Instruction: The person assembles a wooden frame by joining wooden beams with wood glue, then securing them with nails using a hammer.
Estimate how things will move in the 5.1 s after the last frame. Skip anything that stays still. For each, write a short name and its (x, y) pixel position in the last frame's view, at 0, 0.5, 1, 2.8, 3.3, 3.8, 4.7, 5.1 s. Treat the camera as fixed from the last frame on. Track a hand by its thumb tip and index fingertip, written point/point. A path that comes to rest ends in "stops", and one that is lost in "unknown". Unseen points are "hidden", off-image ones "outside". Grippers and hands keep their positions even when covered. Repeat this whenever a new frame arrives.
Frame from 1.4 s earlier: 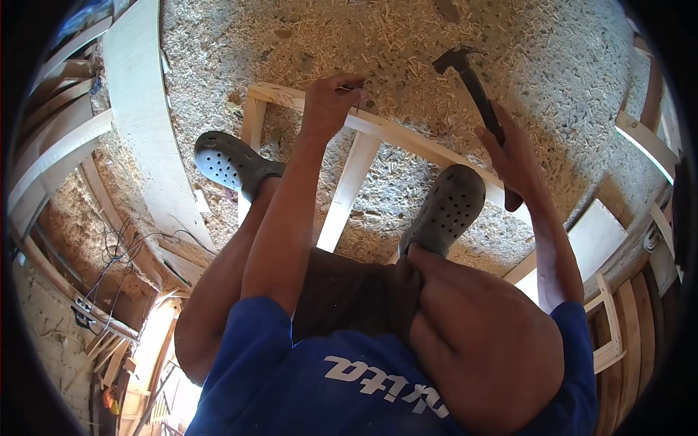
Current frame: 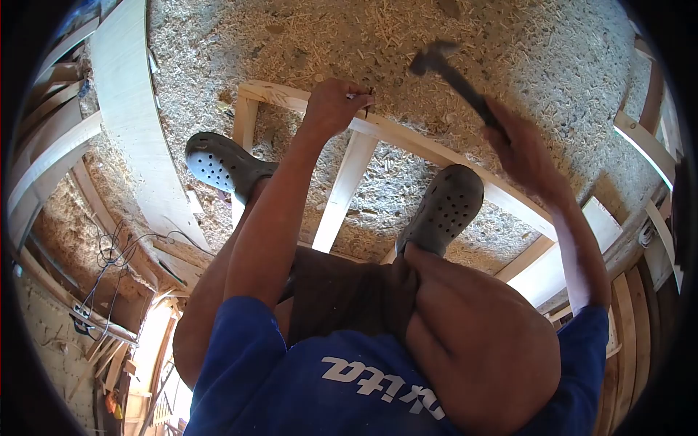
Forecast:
black claw hammer: (478, 105) (524, 28) (497, 22) outside outside (480, 39) (431, 133) (457, 103)
left hand: (372, 100)/(365, 97) (373, 99)/(366, 100) (372, 102)/(366, 99) (370, 157)/(348, 148) stops
right hand: (487, 132)/(480, 100) (507, 17)/(500, 15) (471, 32)/(466, 34) outside (496, 7)/(499, 11) (504, 19)/(511, 20) (441, 150)/(451, 147) (459, 127)/(451, 112)

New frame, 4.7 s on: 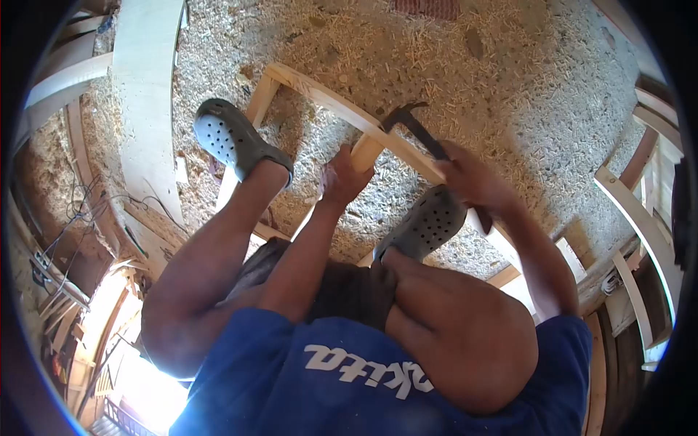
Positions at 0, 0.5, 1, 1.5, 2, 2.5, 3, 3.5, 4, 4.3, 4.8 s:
black claw hammer: (435, 152) (464, 131) (476, 124) stops
short wooden beam: hidden hidden hidden hidden (25, 249) (25, 249) (24, 249) (45, 319) hidden hidden hidden
left hand: (371, 167)/(354, 151) (371, 166)/(352, 150) (368, 179)/(347, 140) (157, 421)/(159, 389) (105, 337)/(110, 332) (128, 353)/(131, 350) (56, 298)/(56, 289) (54, 314)/(54, 308) (55, 359)/(58, 353) unknown
right hand: (442, 167)/(451, 167) (463, 151)/(457, 137) (514, 145)/(513, 129) outside unknown

